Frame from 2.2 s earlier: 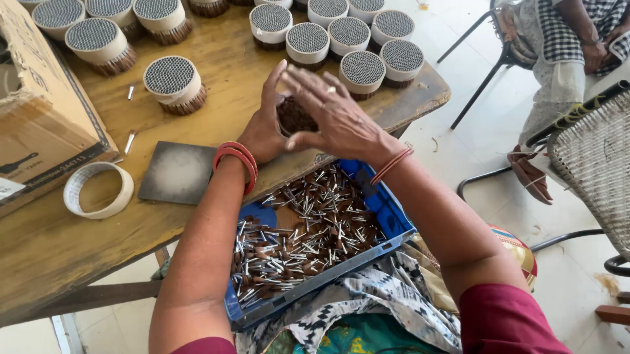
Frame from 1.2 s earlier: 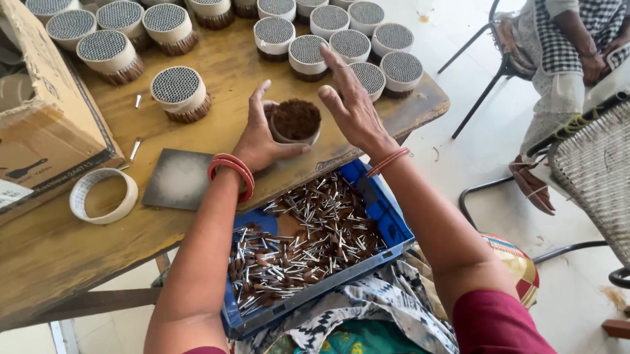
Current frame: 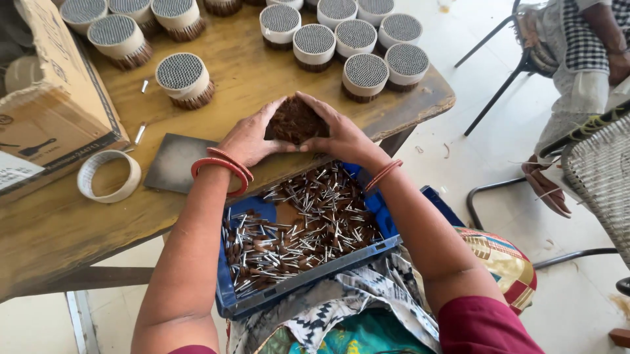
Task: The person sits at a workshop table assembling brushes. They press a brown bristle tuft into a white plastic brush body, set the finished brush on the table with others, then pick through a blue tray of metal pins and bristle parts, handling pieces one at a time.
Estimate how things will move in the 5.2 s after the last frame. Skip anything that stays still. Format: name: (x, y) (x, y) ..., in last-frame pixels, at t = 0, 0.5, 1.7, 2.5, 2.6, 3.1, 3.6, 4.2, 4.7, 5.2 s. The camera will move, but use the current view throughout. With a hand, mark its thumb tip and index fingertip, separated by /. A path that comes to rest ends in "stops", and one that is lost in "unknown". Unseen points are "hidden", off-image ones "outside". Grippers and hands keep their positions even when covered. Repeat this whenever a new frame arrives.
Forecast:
brown bristle bundle in white ring: (296, 122) (297, 131) (299, 113) (303, 113) (304, 118) (309, 116) (297, 114) stops
left hand: (292, 151)/(283, 96) (305, 160)/(300, 99) (310, 147)/(305, 82) (316, 144)/(289, 68) (316, 149)/(288, 74) (320, 148)/(300, 72) (343, 182)/(353, 163) (311, 203)/(309, 197) (308, 206)/(308, 209) (322, 208)/(311, 188)
right hand: (302, 152)/(300, 90) (309, 163)/(302, 112) (319, 146)/(292, 118) (323, 203)/(318, 200) (323, 196)/(325, 189) (321, 204)/(321, 195) (344, 189)/(342, 192) (339, 197)/(341, 192) (334, 202)/(334, 195) (316, 216)/(312, 205)

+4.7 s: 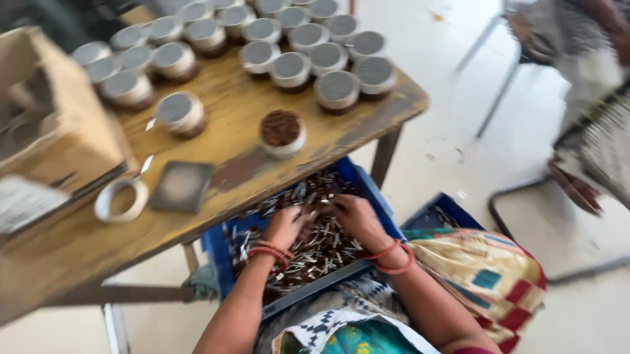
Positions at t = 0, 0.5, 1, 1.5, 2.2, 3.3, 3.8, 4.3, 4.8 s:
brown bristle bundle in white ring: (282, 133) (282, 133) (282, 133) (292, 137) (284, 136) (289, 143) (277, 141) (278, 138) (276, 147)
small bristle tuft with metal ferrule: hidden hidden (323, 149) (305, 155) hidden hidden hidden hidden hidden
left hand: (309, 217)/(310, 220) (320, 217)/(308, 199) (238, 132)/(247, 113) (306, 162)/(290, 108) (306, 167)/(283, 101) (293, 166)/(278, 116) (292, 165)/(283, 119) (292, 162)/(279, 107) (295, 163)/(258, 101)
right hand: (330, 211)/(331, 204) (308, 223)/(304, 213) (327, 145)/(321, 139) (320, 152)/(304, 150) (291, 150)/(283, 147) (297, 167)/(284, 113) (296, 159)/(270, 137) (301, 154)/(266, 137) (262, 181)/(259, 118)

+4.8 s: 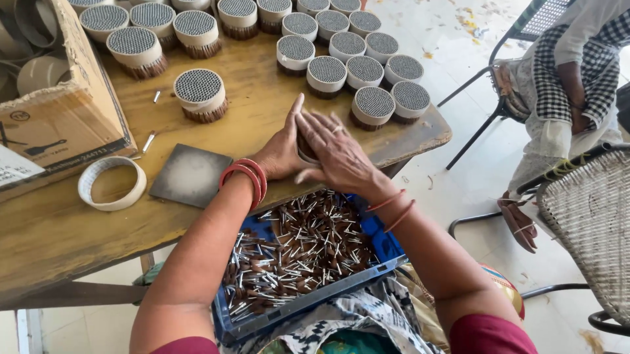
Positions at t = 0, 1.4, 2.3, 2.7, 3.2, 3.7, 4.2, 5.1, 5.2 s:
brown bristle bundle in white ring: (307, 146) (309, 143) (300, 150) (297, 145) (295, 149) (291, 144) (279, 139) (277, 155) (277, 158)
left hand: (321, 165)/(293, 93) (310, 171)/(297, 118) (273, 175)/(284, 128) (280, 173)/(270, 135) (283, 179)/(284, 122) (276, 166)/(270, 128) (261, 161)/(269, 111) (270, 187)/(268, 133) (270, 189)/(266, 137)
right hand: (295, 180)/(301, 112) (315, 173)/(314, 113) (308, 180)/(297, 125) (319, 156)/(309, 122) (303, 182)/(296, 122) (304, 165)/(298, 126) (285, 169)/(283, 111) (287, 184)/(275, 130) (287, 188)/(275, 138)

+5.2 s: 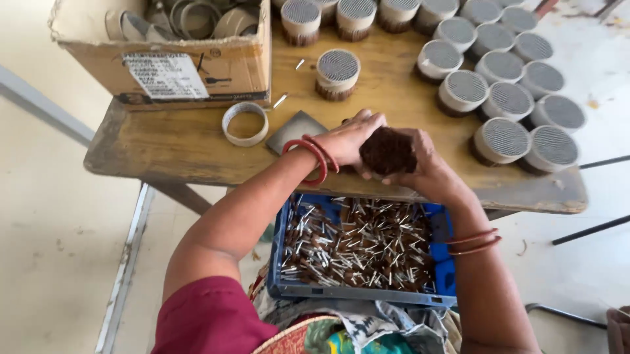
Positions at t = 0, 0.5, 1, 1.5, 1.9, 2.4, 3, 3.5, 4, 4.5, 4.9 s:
brown bristle bundle in white ring: (388, 152) (398, 145) (396, 145) (395, 143) (395, 146) (392, 146) (398, 151) (393, 150) (322, 124) (335, 134) (332, 128)
left hand: (367, 178)/(384, 128) (383, 163)/(381, 119) (390, 156)/(381, 125) (388, 152)/(383, 120) (383, 149)/(386, 125) (384, 158)/(380, 127) (388, 177)/(389, 122) (397, 176)/(383, 130) (337, 145)/(308, 97) (350, 159)/(326, 108) (340, 157)/(334, 96)
right hand: (385, 184)/(395, 132) (403, 169)/(419, 126) (399, 169)/(416, 128) (407, 164)/(415, 130) (406, 163)/(414, 130) (406, 163)/(412, 132) (413, 168)/(422, 134) (418, 155)/(413, 141) (410, 169)/(412, 143) (421, 258)/(418, 241) (413, 266)/(413, 245)

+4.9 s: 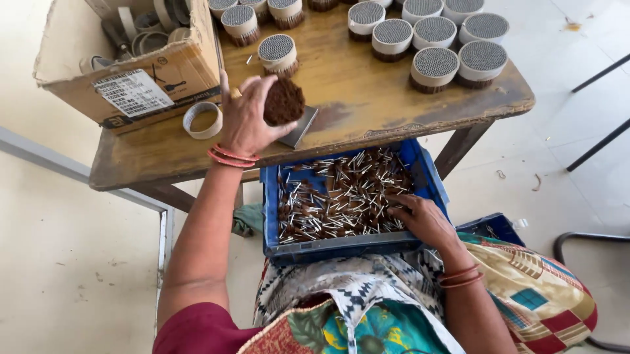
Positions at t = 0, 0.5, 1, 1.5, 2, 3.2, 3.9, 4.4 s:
brown bristle bundle in white ring: (282, 102) (286, 112) (288, 109) (282, 114) (285, 110) (272, 81) (257, 74) (287, 118)
left hand: (296, 127)/(274, 75) (306, 128)/(270, 88) (304, 131)/(281, 84) (302, 131)/(266, 92) (302, 124)/(272, 75) (293, 106)/(264, 63) (276, 93)/(245, 57) (306, 132)/(278, 95)

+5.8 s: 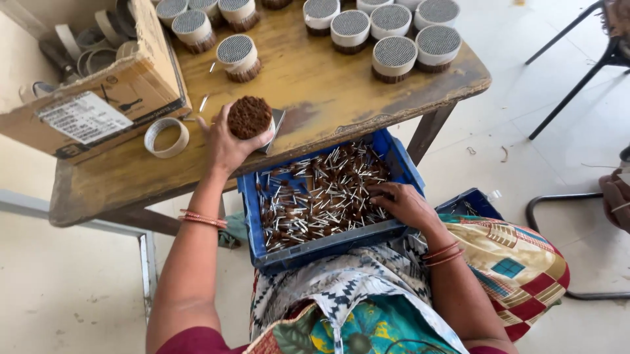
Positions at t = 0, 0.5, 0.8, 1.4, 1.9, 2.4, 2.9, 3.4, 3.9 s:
left hand: (269, 134)/(233, 96) (270, 127)/(223, 95) (273, 129)/(232, 86) (274, 133)/(245, 105) (266, 132)/(224, 100) (267, 122)/(228, 97) (270, 131)/(230, 90) (274, 138)/(242, 106) (267, 133)/(223, 101)

